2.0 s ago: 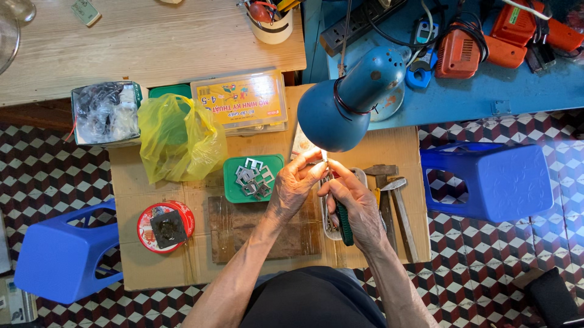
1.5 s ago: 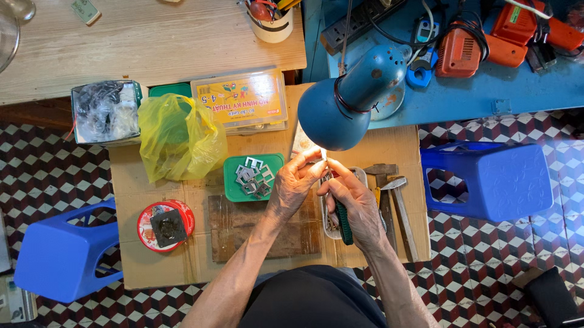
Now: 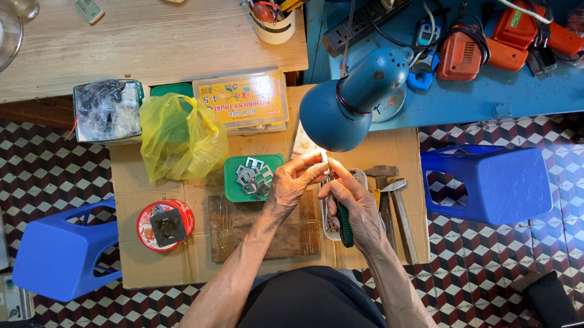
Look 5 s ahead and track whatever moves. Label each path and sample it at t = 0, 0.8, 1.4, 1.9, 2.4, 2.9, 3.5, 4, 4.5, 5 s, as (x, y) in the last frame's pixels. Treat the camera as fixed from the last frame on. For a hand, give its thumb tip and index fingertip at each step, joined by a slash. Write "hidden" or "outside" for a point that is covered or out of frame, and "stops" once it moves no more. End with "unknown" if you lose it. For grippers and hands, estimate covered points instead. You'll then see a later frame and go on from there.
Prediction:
green-handled utility knife: (343, 216) (351, 225) (317, 241) (314, 228) (334, 223) (330, 224) (327, 224) (329, 214) (329, 189) (336, 185)
small stack of metal laminations: (325, 159) (307, 169) (297, 178) (308, 173) (321, 167) (318, 169) (307, 172) (302, 172) (309, 172) (320, 170)
left hand: (320, 167)/(324, 153) (300, 166)/(302, 161) (294, 186)/(297, 174) (301, 184)/(307, 168) (317, 179)/(320, 160) (313, 179)/(317, 161) (291, 166)/(305, 164) (292, 166)/(306, 167) (301, 164)/(315, 167) (311, 168)/(321, 168)
right hand: (337, 184)/(333, 160) (353, 187)/(344, 169) (316, 206)/(315, 183) (316, 194)/(310, 173) (336, 189)/(324, 171) (328, 187)/(319, 168) (329, 191)/(320, 172) (320, 183)/(317, 169) (308, 183)/(309, 171) (313, 175)/(312, 160)

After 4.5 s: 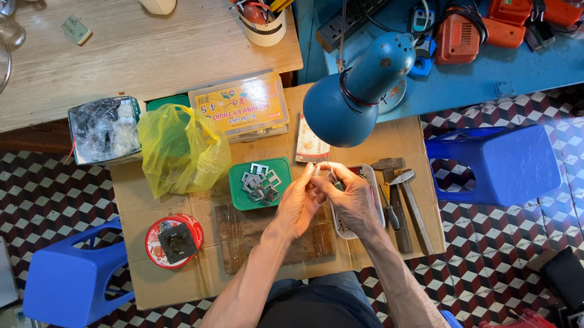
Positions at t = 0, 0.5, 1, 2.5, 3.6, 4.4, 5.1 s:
green-handled utility knife: (339, 186) (346, 181) (354, 203) (345, 206) stops
small stack of metal laminations: (317, 170) (328, 168) (322, 162) (330, 159) stops
left hand: (308, 164)/(321, 166) (319, 166)/(329, 166) (311, 162)/(322, 161) (325, 160)/(331, 152) (322, 157)/(331, 148) stops
right hand: (317, 181)/(317, 169) (322, 173)/(320, 158) (352, 169)/(348, 152) (342, 168)/(331, 152) stops

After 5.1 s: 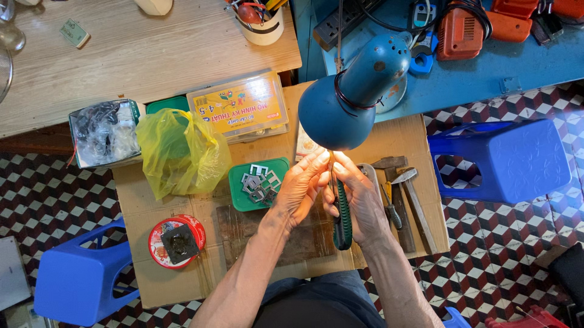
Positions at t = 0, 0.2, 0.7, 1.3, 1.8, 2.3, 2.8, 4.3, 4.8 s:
green-handled utility knife: (342, 209) (342, 209) (344, 215) (348, 221) (347, 224) (350, 224) (349, 222) (346, 220) (340, 217)
small stack of metal laminations: (328, 158) (328, 158) (320, 152) (323, 156) (326, 172) (326, 177) (330, 178) (323, 168) (322, 170)
left hand: (320, 158)/(330, 150) (321, 158)/(331, 149) (321, 163)/(319, 142) (324, 168)/(321, 144) (314, 160)/(325, 153) (317, 165)/(328, 159) (318, 167)/(325, 156) (329, 170)/(320, 155) (325, 178)/(320, 160)
right hand: (341, 167)/(330, 150) (340, 167)/(329, 149) (341, 175)/(329, 154) (345, 180)/(331, 159) (338, 192)/(333, 169) (338, 198)/(334, 171) (340, 197)/(339, 175) (338, 193)/(332, 179) (332, 199)/(329, 182)

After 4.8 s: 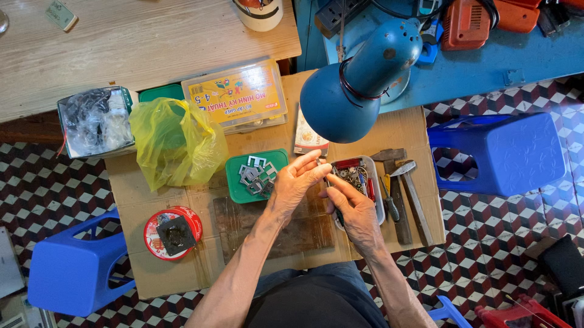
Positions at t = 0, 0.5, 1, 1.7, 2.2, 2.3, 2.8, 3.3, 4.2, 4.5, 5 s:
green-handled utility knife: (338, 211) (336, 212) (332, 213) (329, 215) (335, 220) (337, 220) (324, 226) (318, 228) (350, 203) (347, 198) (345, 209)
small stack of metal laminations: (320, 164) (320, 170) (319, 175) (313, 181) (311, 179) (312, 176) (321, 158) stops
single E-shaped metal plate: hidden hidden hidden hidden hidden (322, 178) hidden hidden (307, 194) stops
left hand: (323, 171)/(318, 153) (322, 176)/(319, 162) (315, 170)/(324, 175) (307, 172)/(318, 178) (296, 176)/(304, 173) (294, 177)/(295, 169) (327, 178)/(317, 147) (329, 166)/(320, 138) (327, 170)/(317, 140) (324, 166)/(319, 140) (323, 168)/(322, 145)
right hand: (330, 193)/(326, 176) (328, 189)/(322, 175) (324, 191)/(320, 175) (320, 193)/(316, 179) (329, 190)/(321, 179) (333, 188)/(321, 180) (317, 199)/(310, 197) (310, 199)/(303, 200) (352, 176)/(341, 163) (350, 167)/(326, 164) (344, 166)/(327, 150)

